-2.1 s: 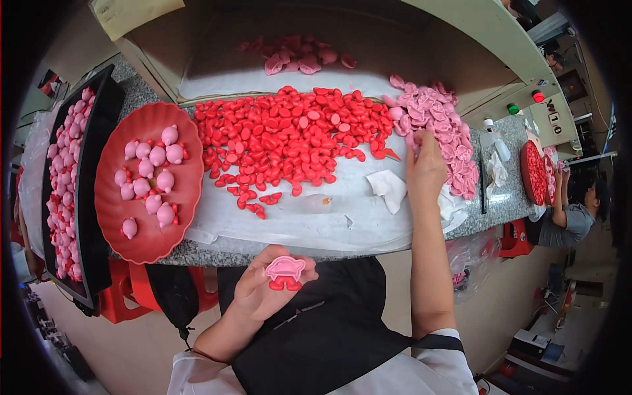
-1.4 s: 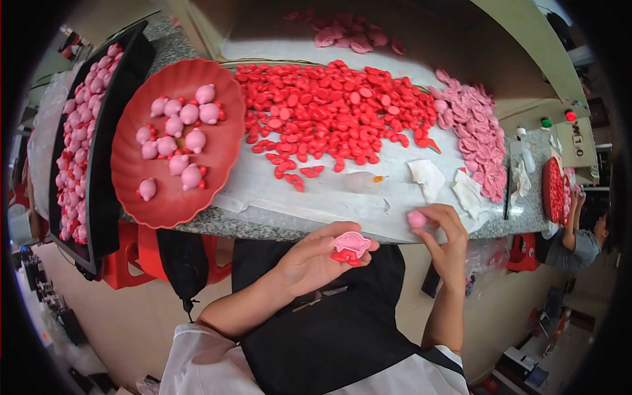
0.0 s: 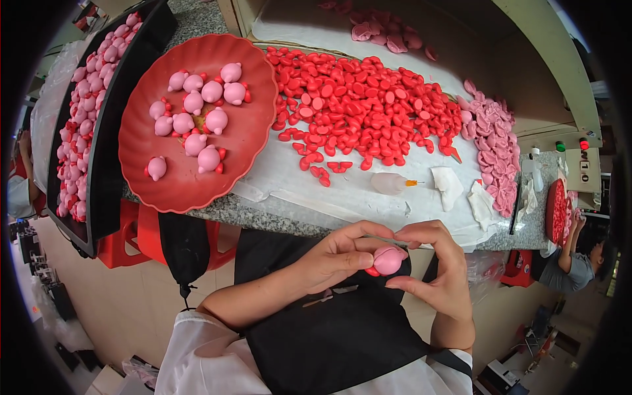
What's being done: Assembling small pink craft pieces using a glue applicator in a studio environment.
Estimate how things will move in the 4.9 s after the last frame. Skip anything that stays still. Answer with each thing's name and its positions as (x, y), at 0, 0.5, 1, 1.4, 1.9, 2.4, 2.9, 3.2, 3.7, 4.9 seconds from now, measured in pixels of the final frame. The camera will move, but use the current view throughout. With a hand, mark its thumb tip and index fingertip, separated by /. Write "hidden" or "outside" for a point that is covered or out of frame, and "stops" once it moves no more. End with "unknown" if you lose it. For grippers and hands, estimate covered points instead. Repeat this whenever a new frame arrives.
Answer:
pink toy body with red feet: (384, 263) (386, 265) (394, 264) (379, 268) (373, 268) (373, 264) (369, 269) (364, 269) (357, 252) (359, 259)
pink domed shell half: (389, 260) (391, 266) (397, 260) (381, 260) (377, 260) (375, 256) (371, 260) (366, 260) (361, 250) (363, 260)
left hand: (371, 258)/(392, 235) (376, 270)/(388, 229) (368, 266)/(382, 225) (371, 279)/(391, 252) (370, 277)/(387, 257) (372, 275)/(384, 256) (361, 278)/(380, 254) (356, 283)/(374, 257) outside (350, 270)/(358, 246)
right hand: (387, 286)/(404, 238) (387, 288)/(390, 251) (401, 282)/(389, 251) (397, 266)/(365, 250) (392, 269)/(362, 255) (388, 264)/(364, 254) (388, 267)/(358, 262) (384, 265)/(350, 260) (354, 272)/(356, 240) (347, 260)/(374, 239)

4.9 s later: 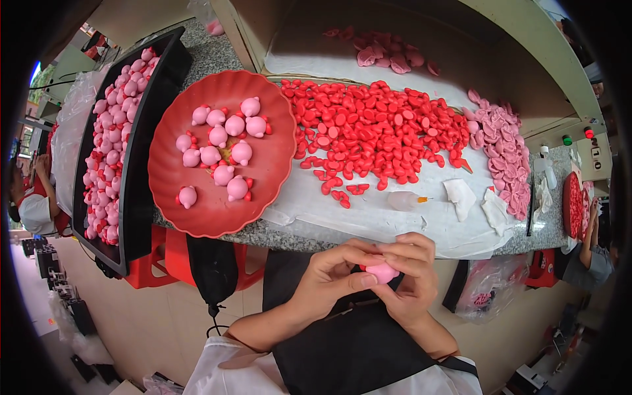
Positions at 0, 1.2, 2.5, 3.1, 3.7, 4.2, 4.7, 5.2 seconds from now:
pink toy body with red feet: (379, 272) (370, 267) (385, 256) (396, 262) (375, 263) (375, 268) (371, 255) (370, 261)
pink domed shell half: (382, 273) (371, 266) (386, 254) (396, 262) (374, 260) (375, 265) (367, 252) (365, 257)
left hand: (371, 282)/(377, 260) (347, 263)/(357, 250) (364, 257)/(380, 244) (382, 272)/(395, 251) (365, 270)/(381, 244) (366, 266)/(384, 254) (352, 252)/(372, 242) (354, 263)/(370, 244)
right hand: (368, 274)/(391, 252) (361, 287)/(382, 261) (395, 262)/(407, 251) (394, 272)/(411, 255) (378, 274)/(390, 249) (383, 266)/(392, 248) (368, 268)/(388, 243) (367, 271)/(382, 252)

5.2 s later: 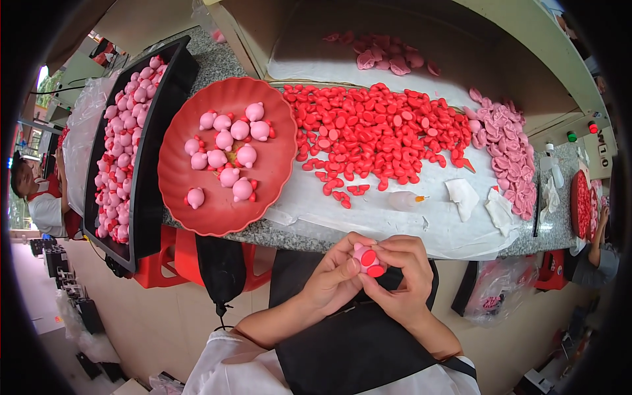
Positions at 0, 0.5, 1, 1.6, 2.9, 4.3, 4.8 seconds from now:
pink toy body with red feet: (368, 260) (370, 260) (372, 267) (369, 266) (356, 263) (341, 283) (336, 291)
pink domed shell half: (363, 256) (368, 253) (371, 258) (369, 265) (360, 258) (343, 280) (339, 292)
left hand: (352, 261)/(369, 244) (354, 259)/(377, 243) (361, 265)/(375, 236) (377, 282)/(365, 249) (349, 260)/(368, 233) (362, 254)/(382, 224) (373, 277)/(380, 251)
right hand: (367, 271)/(381, 251) (394, 269)/(394, 241) (380, 273)/(388, 246) (384, 273)/(390, 259) (369, 275)/(363, 244) (372, 269)/(378, 251) (393, 267)/(397, 247)

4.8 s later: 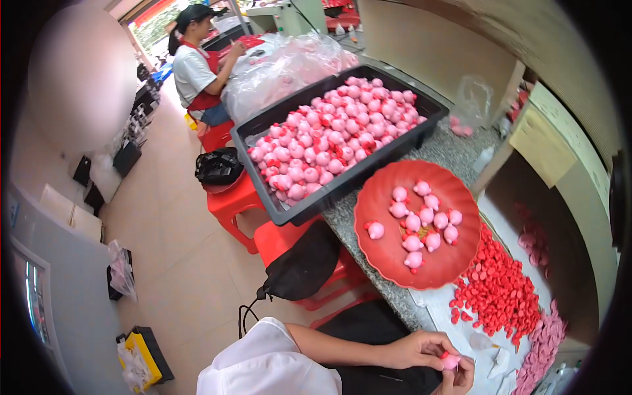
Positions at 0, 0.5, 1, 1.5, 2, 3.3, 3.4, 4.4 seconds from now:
pink toy body with red feet: (449, 360) (453, 346) (448, 346) (449, 342) (435, 349) (404, 234) stops
pink domed shell half: (450, 361) (453, 347) (448, 346) (449, 342) (435, 349) (404, 234) stops
pink hollow shell half: hidden hidden hidden hidden hidden (511, 248) (502, 277) (438, 347)
left hand: (440, 367)/(455, 355) (433, 353)/(444, 345) (427, 346)/(433, 341) (432, 335)/(439, 333) (415, 365)/(432, 351) (513, 245)/(513, 240) (502, 277)/(504, 273) (428, 352)/(437, 345)
right hand: (447, 369)/(459, 359) (428, 359)/(449, 347) (425, 351)/(446, 339) (423, 347)/(444, 339) (410, 363)/(430, 352) (437, 366)/(449, 356) (445, 365)/(460, 354) (430, 358)/(443, 349)

